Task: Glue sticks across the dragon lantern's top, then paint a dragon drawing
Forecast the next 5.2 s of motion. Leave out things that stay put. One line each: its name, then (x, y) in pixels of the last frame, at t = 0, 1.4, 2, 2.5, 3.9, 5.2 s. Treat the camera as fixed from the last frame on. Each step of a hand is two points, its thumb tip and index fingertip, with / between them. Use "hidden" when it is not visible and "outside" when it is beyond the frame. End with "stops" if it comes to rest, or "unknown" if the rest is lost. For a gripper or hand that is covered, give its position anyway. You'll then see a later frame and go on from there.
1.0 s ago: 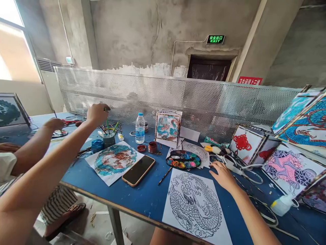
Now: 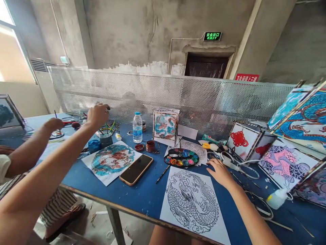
green paintbrush: (106, 124) (200, 148) stops
left hand: (109, 110)/(109, 109) (164, 156)/(168, 153) (163, 158)/(166, 153) (163, 160)/(167, 155) stops
right hand: (208, 167)/(206, 165) (201, 146)/(199, 149) (198, 148)/(196, 151) stops

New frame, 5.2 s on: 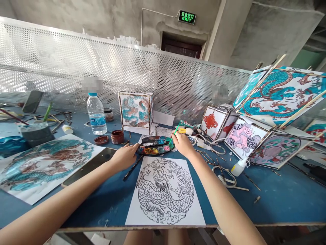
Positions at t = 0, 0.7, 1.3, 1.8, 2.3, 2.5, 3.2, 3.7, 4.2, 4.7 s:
green paintbrush: (174, 136) (175, 136) (175, 136) (176, 135) (175, 137) (166, 140) (163, 144) (162, 144) (162, 145) (166, 140)
left hand: (132, 154)/(139, 146) (132, 154)/(138, 145) (133, 154)/(138, 145) (133, 154)/(139, 145) (132, 155)/(138, 145) (133, 155)/(138, 145) (146, 157)/(141, 144) (146, 160)/(141, 145) stops
right hand: (172, 134)/(170, 137) (174, 134)/(173, 137) (174, 133)/(173, 137) (175, 132)/(174, 137) (176, 129)/(174, 136) (166, 135)/(166, 141) (163, 137)/(163, 143) (162, 138)/(162, 143) (161, 139)/(162, 144) (167, 134)/(167, 139)

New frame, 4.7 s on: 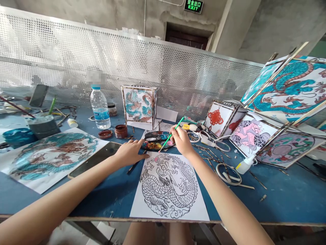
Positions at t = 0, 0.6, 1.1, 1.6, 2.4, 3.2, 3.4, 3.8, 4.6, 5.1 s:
green paintbrush: (171, 135) (185, 128) (187, 125) (193, 121) (188, 136) (190, 154) stops
black-outline dragon drawing on paper: (169, 185) (171, 184) (171, 185) (143, 202) (162, 188) (163, 176) stops
left hand: (149, 155)/(144, 140) (173, 220)/(173, 205) (160, 206)/(160, 211) (158, 154)/(154, 160) (161, 167)/(157, 153) (155, 151)/(154, 146) (155, 153)/(158, 154) stops
right hand: (171, 129)/(171, 134) (187, 121)/(185, 126) (189, 120)/(187, 124) (198, 115)/(194, 120) (190, 123)/(188, 132) (188, 141)/(188, 152) (188, 143)/(188, 154) stops

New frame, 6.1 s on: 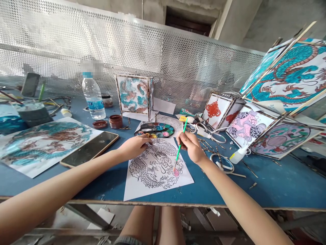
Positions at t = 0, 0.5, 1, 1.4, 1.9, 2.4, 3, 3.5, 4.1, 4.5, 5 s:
green paintbrush: (180, 145) (179, 146) (180, 145) (179, 146) (186, 138) (188, 129) (188, 129) (186, 130) (180, 123) (162, 114) (171, 118)
left hand: (146, 145)/(152, 145) (146, 145)/(152, 145) (146, 145)/(152, 145) (146, 145)/(152, 144) (146, 145)/(152, 144) (147, 144)/(143, 135) (141, 144)/(138, 138) (142, 141)/(137, 137) (144, 143)/(142, 138) (143, 143)/(143, 142) (143, 144)/(144, 142)
right hand: (180, 133)/(180, 145) (178, 135)/(178, 146) (179, 134)/(179, 146) (178, 135)/(178, 147) (187, 127)/(185, 138) (185, 127)/(184, 130) (186, 128)/(184, 130) (184, 128)/(182, 131) (178, 123)/(175, 126) (161, 110)/(161, 116) (169, 116)/(169, 120)

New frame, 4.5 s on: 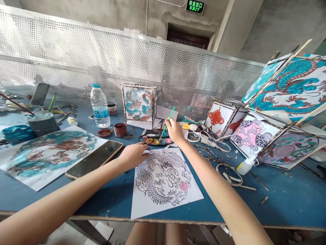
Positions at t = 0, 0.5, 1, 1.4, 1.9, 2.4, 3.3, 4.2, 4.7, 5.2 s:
green paintbrush: (167, 123) (176, 127) (184, 120) (186, 152) (189, 152) (188, 152) (191, 151) (192, 153) (188, 153) (188, 155)
right hand: (166, 119)/(166, 125) (175, 125)/(174, 129) (185, 114)/(182, 122) (188, 143)/(187, 149) (189, 149)/(186, 155) (188, 148)/(186, 154) (190, 148)/(188, 153) (190, 153)/(187, 158) (183, 155)/(184, 158) (183, 155)/(185, 159)

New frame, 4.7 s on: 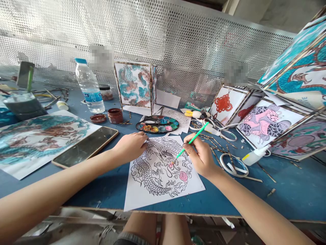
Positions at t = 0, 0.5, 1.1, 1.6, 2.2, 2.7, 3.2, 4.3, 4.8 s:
green paintbrush: (190, 143) (190, 144) (191, 148) (189, 150) (190, 152) (191, 156) (194, 147) (189, 150) (196, 146)
right hand: (184, 145)/(185, 148) (184, 145)/(185, 149) (184, 151)/(184, 154) (182, 154)/(180, 158) (186, 154)/(182, 160) (185, 161)/(182, 167) (189, 150)/(187, 155) (186, 152)/(183, 158) (190, 148)/(186, 154)

